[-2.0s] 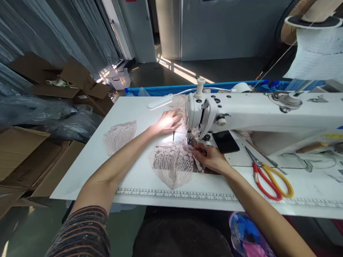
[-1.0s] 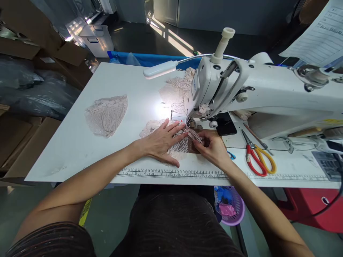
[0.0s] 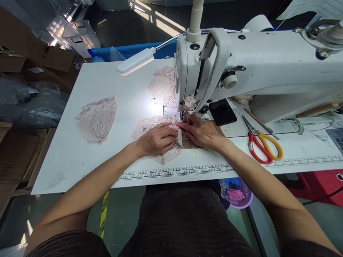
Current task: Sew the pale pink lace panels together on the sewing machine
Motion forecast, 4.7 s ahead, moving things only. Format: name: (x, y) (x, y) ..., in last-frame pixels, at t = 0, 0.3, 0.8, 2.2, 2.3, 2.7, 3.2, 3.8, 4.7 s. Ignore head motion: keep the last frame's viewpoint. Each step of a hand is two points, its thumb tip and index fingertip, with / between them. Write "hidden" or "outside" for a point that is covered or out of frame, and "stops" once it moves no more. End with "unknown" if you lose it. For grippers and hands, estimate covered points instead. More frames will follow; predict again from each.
pale pink lace panel: (159, 138) (159, 139) (159, 139) (160, 139) (159, 139) (159, 140) (159, 140) (162, 133) (162, 132)
left hand: (176, 142)/(176, 144) (176, 143)/(176, 144) (175, 143)/(177, 144) (176, 142)/(178, 136) (176, 139)/(177, 131) (176, 138)/(177, 127) (177, 137)/(178, 127) (177, 136)/(181, 124) (177, 136)/(181, 124)
right hand: (187, 132)/(178, 123) (189, 134)/(180, 130) (192, 132)/(179, 127) (189, 137)/(178, 136) (189, 138)/(178, 136) (189, 138)/(179, 136) (188, 138)/(179, 136) (187, 137)/(179, 134) (189, 136)/(179, 133)

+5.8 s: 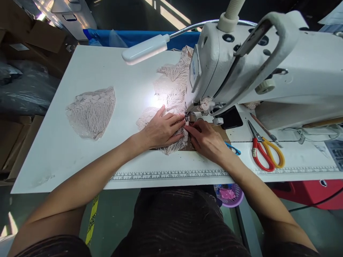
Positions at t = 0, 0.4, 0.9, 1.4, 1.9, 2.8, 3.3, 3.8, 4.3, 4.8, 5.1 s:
pale pink lace panel: (165, 129) (165, 127) (164, 126) (165, 124) (166, 123) (165, 125) (164, 126) (164, 125) (162, 122) stops
left hand: (183, 136)/(185, 125) (185, 131)/(185, 119) (184, 137)/(186, 127) (185, 133)/(184, 134) (186, 134)/(185, 136) (184, 133)/(184, 134) (184, 138)/(184, 140) (184, 144)/(184, 141) (184, 144)/(183, 138) (184, 141)/(185, 132) (183, 139)/(183, 130)
right hand: (193, 136)/(184, 129) (193, 132)/(186, 124) (203, 128)/(199, 127) (203, 129)/(202, 132) (200, 129)/(193, 125) (199, 128)/(192, 121) (193, 134)/(185, 129) (193, 137)/(184, 132) (193, 135)/(184, 129) (192, 131)/(185, 124) (193, 132)/(185, 125)

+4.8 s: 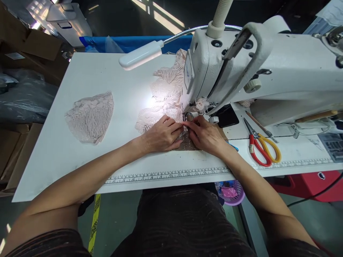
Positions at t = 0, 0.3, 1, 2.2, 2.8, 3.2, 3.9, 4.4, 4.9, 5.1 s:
pale pink lace panel: (161, 123) (160, 122) (160, 117) (157, 109) (157, 126) (155, 130) (156, 131) (155, 132) (159, 111) (160, 110)
left hand: (183, 141)/(183, 132) (182, 139)/(182, 131) (181, 137)/(183, 125) (179, 135)/(183, 116) (172, 113)/(174, 114) (166, 111)/(162, 112) (163, 116)/(164, 109) (159, 114)/(163, 109) (156, 113)/(157, 105) (157, 113)/(158, 111)
right hand: (191, 131)/(183, 125) (192, 132)/(184, 125) (191, 131)/(184, 125) (199, 126)/(199, 125) (199, 126)/(199, 127) (198, 130)/(194, 128) (199, 130)/(192, 127) stops

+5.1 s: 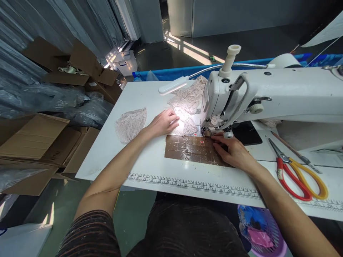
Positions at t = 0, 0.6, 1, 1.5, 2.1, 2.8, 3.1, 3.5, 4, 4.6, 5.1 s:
pale pink lace panel: (181, 123) (178, 121) (178, 121) (178, 121) (178, 121) (178, 121) (178, 121) (178, 121) (178, 121) (178, 121) (181, 111)
pale pink lace panel: (131, 124) (133, 126) (133, 126) (175, 164) (176, 161) (194, 184) (189, 166) (191, 166) (192, 178) (180, 161) (181, 160)
left hand: (178, 125)/(179, 123) (134, 135)/(133, 134) (139, 128)/(140, 134) (177, 149)/(177, 149) (180, 138)/(176, 140) (212, 162)/(209, 164) (196, 144)/(196, 146) (199, 148)/(201, 149) (198, 161)/(195, 165) (187, 134)/(187, 133) (191, 117)/(196, 115)
right hand: (215, 145)/(209, 141) (213, 152)/(208, 142) (213, 150)/(208, 142) (212, 149)/(207, 140) (213, 149)/(207, 141) (220, 185)/(200, 168) (210, 162)/(202, 156) (208, 159)/(198, 140) (203, 174)/(210, 176) (203, 159)/(202, 160) (205, 150)/(201, 150)

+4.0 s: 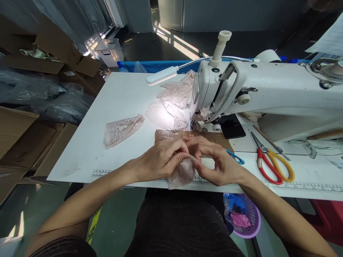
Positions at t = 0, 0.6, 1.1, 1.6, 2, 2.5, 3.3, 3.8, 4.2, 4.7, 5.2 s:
pale pink lace panel: (167, 114) (167, 114) (170, 104) (173, 107) stops
pale pink lace panel: (181, 171) (171, 155) (172, 155) (167, 157) (166, 156) (166, 156) (172, 144) (168, 139) stops
left hand: (187, 154)/(185, 158) (177, 128)/(177, 127) (181, 111)/(186, 109) (179, 162)/(183, 142) (180, 141)/(182, 139) (182, 141)/(179, 139) (184, 161)/(183, 149) (185, 157)/(185, 155) (183, 154)/(185, 153) (183, 154)/(185, 152) (182, 152)/(185, 150)
right hand: (193, 167)/(199, 168) (192, 152)/(191, 154) (195, 144)/(190, 144) (202, 136)/(203, 133) (204, 139)/(200, 137) (185, 146)/(184, 150) (202, 144)/(200, 146) (194, 139)/(188, 132) (199, 142)/(189, 137) (199, 144)/(189, 138) (200, 148)/(188, 143)

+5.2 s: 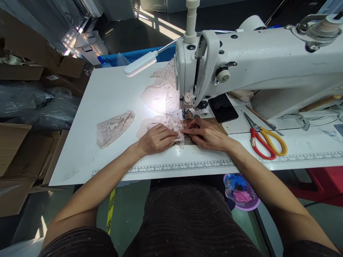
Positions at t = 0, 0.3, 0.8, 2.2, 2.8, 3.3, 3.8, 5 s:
left hand: (176, 142)/(178, 141) (173, 136)/(177, 134) (176, 144)/(178, 142) (179, 141)/(177, 126) (179, 139)/(178, 125) (180, 132)/(182, 123) stops
right hand: (193, 136)/(181, 133) (189, 146)/(176, 143) (193, 136)/(180, 134) (192, 137)/(180, 135) (191, 137)/(180, 135) (190, 135)/(181, 131) stops

